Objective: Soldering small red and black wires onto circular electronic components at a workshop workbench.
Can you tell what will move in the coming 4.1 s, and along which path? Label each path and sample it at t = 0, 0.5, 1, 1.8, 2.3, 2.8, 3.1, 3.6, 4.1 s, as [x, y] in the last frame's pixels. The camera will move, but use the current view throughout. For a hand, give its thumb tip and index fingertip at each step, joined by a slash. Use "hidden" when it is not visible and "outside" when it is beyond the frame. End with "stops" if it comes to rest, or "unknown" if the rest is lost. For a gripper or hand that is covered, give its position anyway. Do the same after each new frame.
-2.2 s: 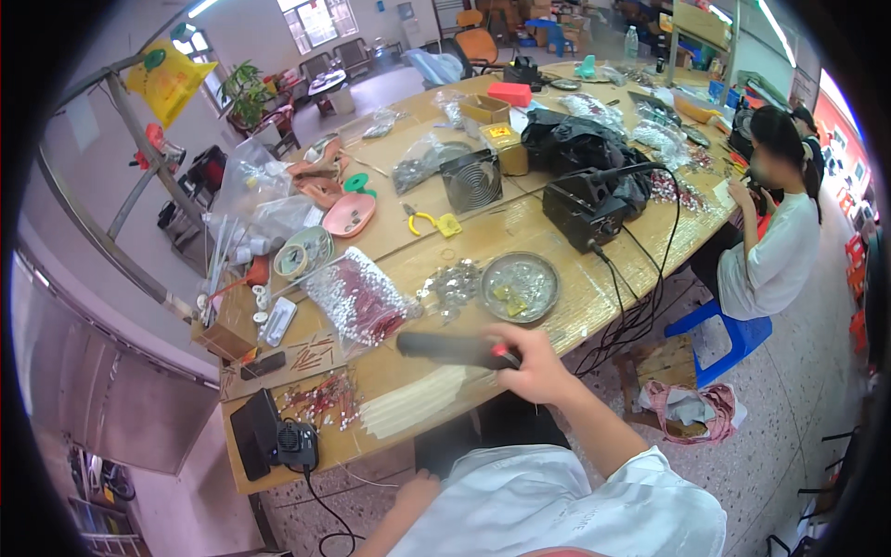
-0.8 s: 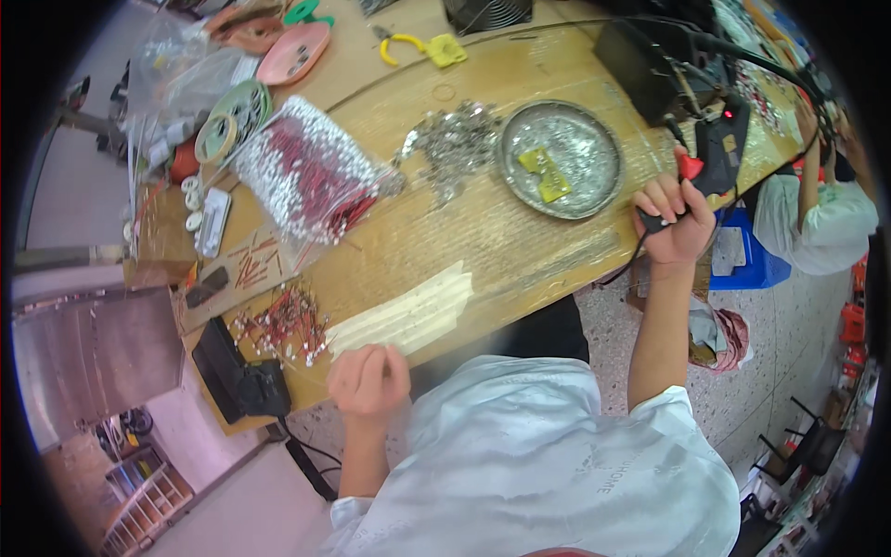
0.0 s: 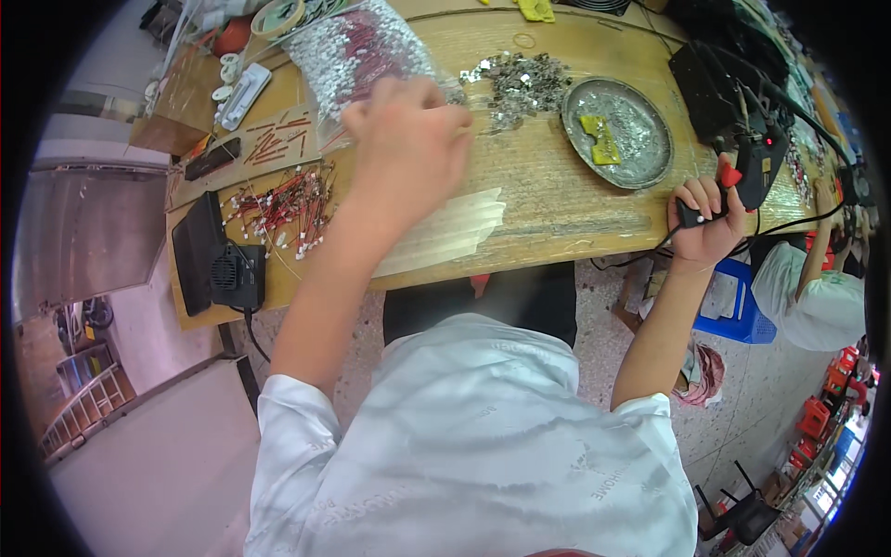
left hand: [450, 134]/[453, 121] [508, 130]/[517, 124] [509, 100]/[508, 94] [475, 132]/[469, 111] [466, 182]/[471, 168] [457, 205]/[455, 197] [464, 198]/[453, 189] [472, 204]/[460, 198] [476, 210]/[472, 202]
right hand: [734, 193]/[721, 149] [735, 203]/[725, 158] [736, 199]/[724, 152] [716, 203]/[712, 158] [702, 200]/[700, 154] unknown

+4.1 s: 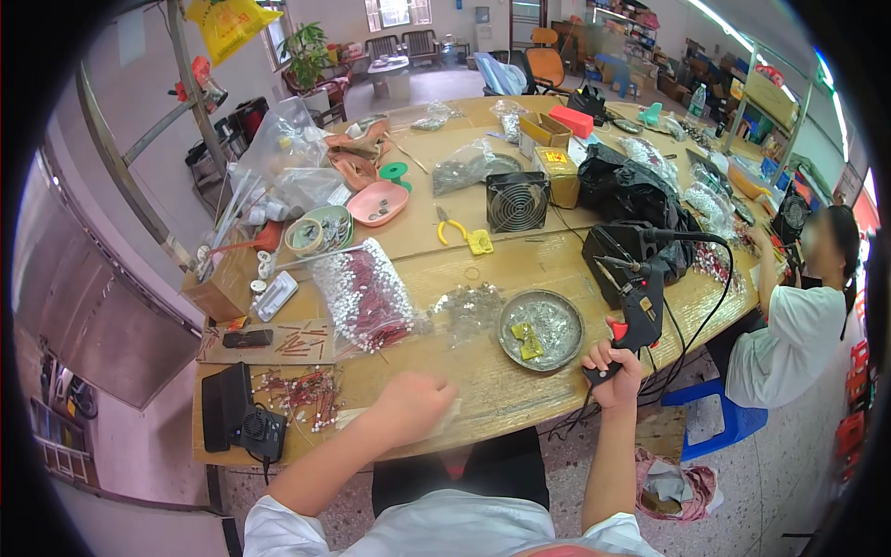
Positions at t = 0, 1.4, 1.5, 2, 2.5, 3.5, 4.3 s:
black soldering gun with red trigger: [643, 309] [642, 311] [643, 307] [640, 313] [641, 303] [644, 305] [600, 340]
red and black wire pair with white connector: hidden hidden hidden hidden hidden [378, 362] [503, 395]
left hand: [440, 405]/[437, 399] [442, 398]/[434, 395] [441, 397]/[432, 395] [447, 395]/[431, 395] [379, 337]/[376, 331] [387, 363]/[383, 355] [495, 396]/[513, 400]
right hand: [612, 350]/[606, 316] [612, 351]/[603, 318] [612, 350]/[604, 316] [611, 354]/[602, 321] [614, 344]/[605, 311] [613, 344]/[604, 312] [542, 391]/[554, 382]

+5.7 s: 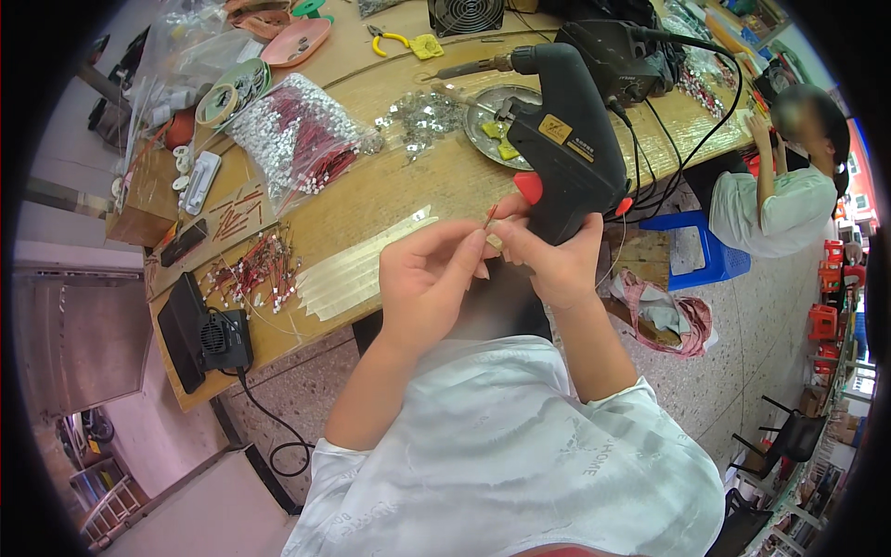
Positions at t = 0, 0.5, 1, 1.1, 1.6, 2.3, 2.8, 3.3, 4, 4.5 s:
black soldering gun with red trigger: [571, 139] [559, 133] [554, 131] [553, 130] [564, 131] [565, 141] [533, 145] [565, 178] [540, 159] [497, 127]
red and black wire pair with white connector: [486, 224] [471, 223] [469, 224] [470, 223] [479, 214] [483, 238] [455, 244] [403, 246] [397, 246] [396, 258]
left hand: [479, 239]/[490, 229] [450, 217]/[457, 209] [420, 213]/[451, 227] [447, 226]/[459, 229] [462, 235]/[458, 221] [483, 249]/[480, 240] [448, 254]/[434, 252] [397, 245]/[396, 246] [392, 246]/[386, 252] [395, 257]/[386, 262]
right hand: [496, 228]/[511, 186] [487, 216]/[504, 181] [483, 214]/[499, 181] [484, 211]/[500, 178] [488, 210]/[504, 185] [489, 234]/[507, 186] [463, 241]/[483, 195] [523, 250]/[517, 193] [486, 247]/[494, 180] [460, 208]/[462, 155]

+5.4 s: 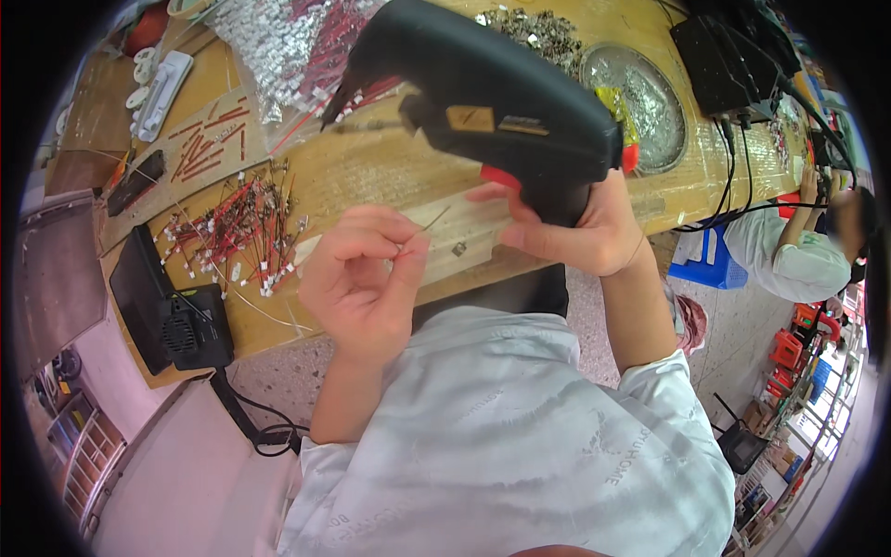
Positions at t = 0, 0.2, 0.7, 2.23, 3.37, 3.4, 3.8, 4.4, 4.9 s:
black soldering gun with red trigger: [508, 114] [591, 130] [454, 177] [768, 302] [674, 224] [668, 222] [651, 232] [603, 223] [664, 213]
small metal electronic component: [459, 249] [459, 249] [463, 251] [476, 215] stops
red and black wire pair with white connector: [422, 233] [414, 228] [305, 235] [379, 214] [532, 286] [536, 289] [546, 325] [494, 302] [447, 232]
left hand: [421, 242]/[392, 249] [412, 241]/[378, 249] [308, 252]/[284, 273] [454, 225]/[452, 219] [517, 303]/[517, 288] [523, 309]/[523, 294] [532, 338]/[539, 322] [474, 297]/[479, 288] [438, 241]/[437, 238]
right hand: [506, 230]/[495, 175] [529, 236]/[541, 206] [461, 248]/[482, 192] [726, 279]/[732, 260] [574, 303]/[608, 220] [561, 303]/[597, 216] [547, 322]/[577, 237] [509, 310]/[527, 286] [552, 279]/[586, 199]

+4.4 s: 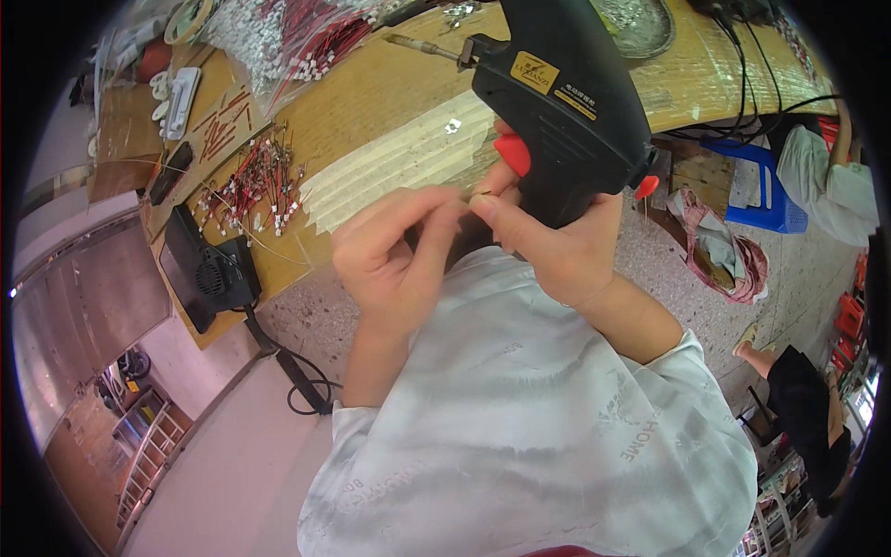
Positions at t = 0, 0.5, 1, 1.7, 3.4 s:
black soldering gun with red trigger: [560, 95] [636, 78] [642, 83] [647, 84] [660, 203]
red and black wire pair with white connector: [466, 199] [431, 151] [432, 149] [433, 150] [439, 146]
left hand: [452, 201]/[454, 190] [425, 161]/[422, 158] [427, 158]/[422, 159] [429, 159]/[424, 161] [433, 159]/[430, 163]
right hand: [476, 201]/[490, 173] [528, 169]/[555, 88] [561, 163]/[564, 89] [573, 158]/[565, 93] [589, 278]/[597, 259]

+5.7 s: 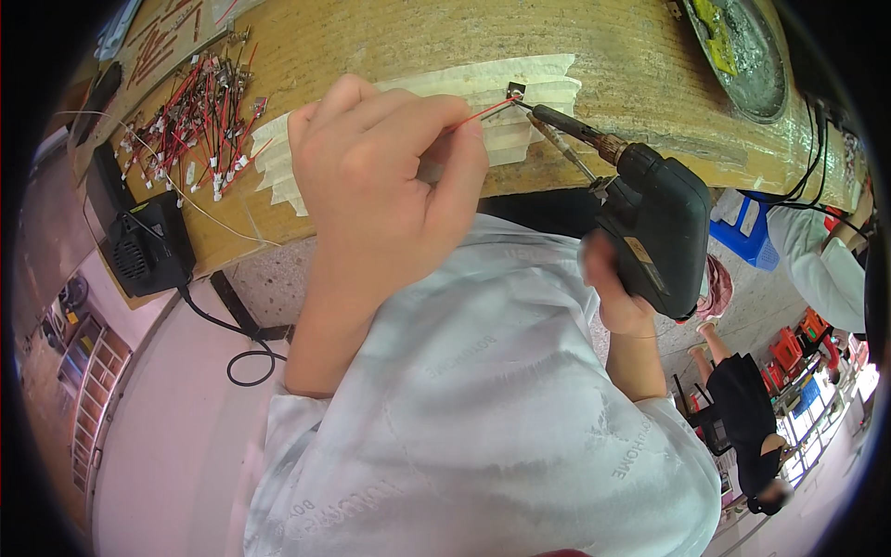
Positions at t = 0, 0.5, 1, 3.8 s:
black soldering gun with red trigger: [657, 230] [656, 229] [657, 228] [593, 270]

